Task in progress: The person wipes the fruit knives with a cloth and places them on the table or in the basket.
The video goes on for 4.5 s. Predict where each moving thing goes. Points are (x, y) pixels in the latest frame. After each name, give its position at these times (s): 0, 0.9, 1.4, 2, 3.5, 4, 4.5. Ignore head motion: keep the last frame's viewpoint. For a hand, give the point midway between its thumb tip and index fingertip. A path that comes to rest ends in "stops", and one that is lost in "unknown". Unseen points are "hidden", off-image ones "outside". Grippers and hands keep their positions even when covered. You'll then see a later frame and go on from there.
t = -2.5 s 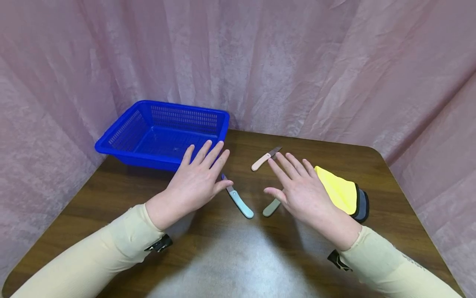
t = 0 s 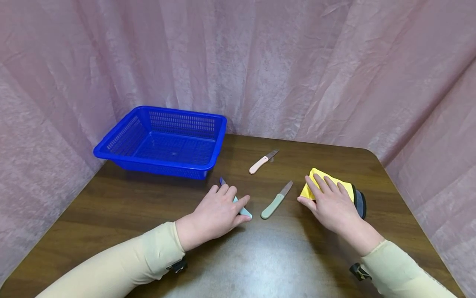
light blue-handled fruit knife: (235, 199) (232, 198) (229, 193) (232, 191) (236, 181) (238, 170) (232, 162)
yellow and gray cloth: (334, 193) (333, 192) (335, 194) (330, 203) (331, 207) (313, 194) (297, 181)
left hand: (247, 208) (236, 214) (229, 209) (227, 196) (229, 182) (230, 174) (224, 167)
right hand: (299, 188) (302, 198) (306, 204) (313, 186) (318, 187) (300, 173) (284, 161)

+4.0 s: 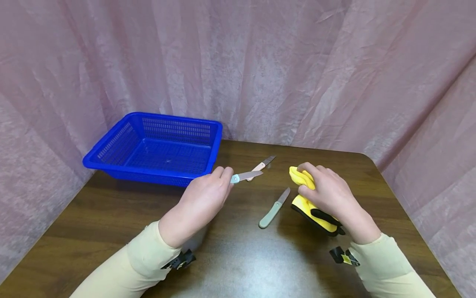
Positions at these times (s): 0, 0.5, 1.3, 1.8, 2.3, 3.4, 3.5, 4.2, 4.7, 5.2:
light blue-handled fruit knife: (235, 179) (230, 171) (234, 176) stops
yellow and gray cloth: (312, 201) (296, 188) (279, 195) (269, 199) (266, 198) (272, 196) (274, 195) (282, 192) (287, 191) (275, 194)
left hand: (227, 182) (221, 175) (227, 180) stops
right hand: (299, 179) (283, 168) (266, 175) (256, 180) (251, 181) (260, 178) (261, 178) (268, 174) (274, 171) (262, 176)

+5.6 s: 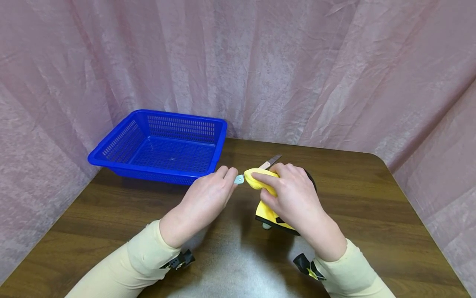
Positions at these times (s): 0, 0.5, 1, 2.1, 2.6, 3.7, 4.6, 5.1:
yellow and gray cloth: (273, 199) (272, 201) (277, 200) (288, 197) (292, 196) (282, 199) (272, 204) (272, 204)
right hand: (258, 181) (257, 183) (262, 182) (275, 177) (279, 175) (270, 179) (259, 187) (259, 187)

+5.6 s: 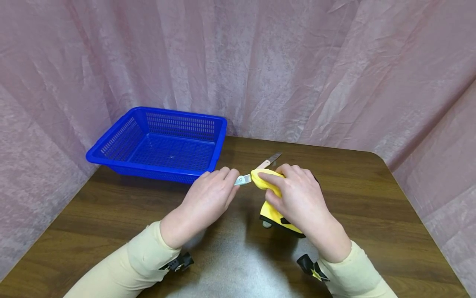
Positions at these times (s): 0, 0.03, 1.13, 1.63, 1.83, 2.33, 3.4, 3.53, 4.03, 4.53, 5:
yellow and gray cloth: (278, 201) (278, 201) (288, 196) (291, 194) (284, 196) (274, 203) (278, 201) (280, 200) (287, 198) (292, 197) (293, 196)
right hand: (264, 182) (265, 182) (276, 175) (278, 173) (271, 177) (261, 185) (264, 183) (266, 182) (274, 178) (278, 176) (280, 176)

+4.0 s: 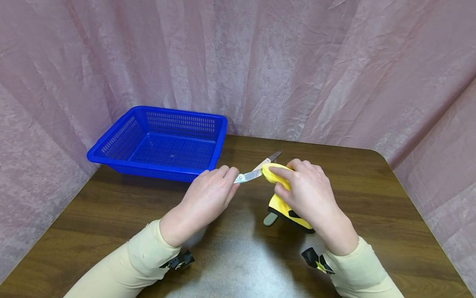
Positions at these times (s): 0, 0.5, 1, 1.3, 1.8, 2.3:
light blue-handled fruit knife: (239, 178) (239, 178) (238, 177) (236, 176) (222, 168) (210, 159)
yellow and gray cloth: (287, 196) (292, 195) (294, 195) (292, 195) (284, 192) (270, 189)
left hand: (233, 182) (233, 181) (232, 180) (229, 178) (216, 170) (204, 163)
right hand: (274, 176) (278, 175) (280, 174) (279, 175) (270, 173) (255, 172)

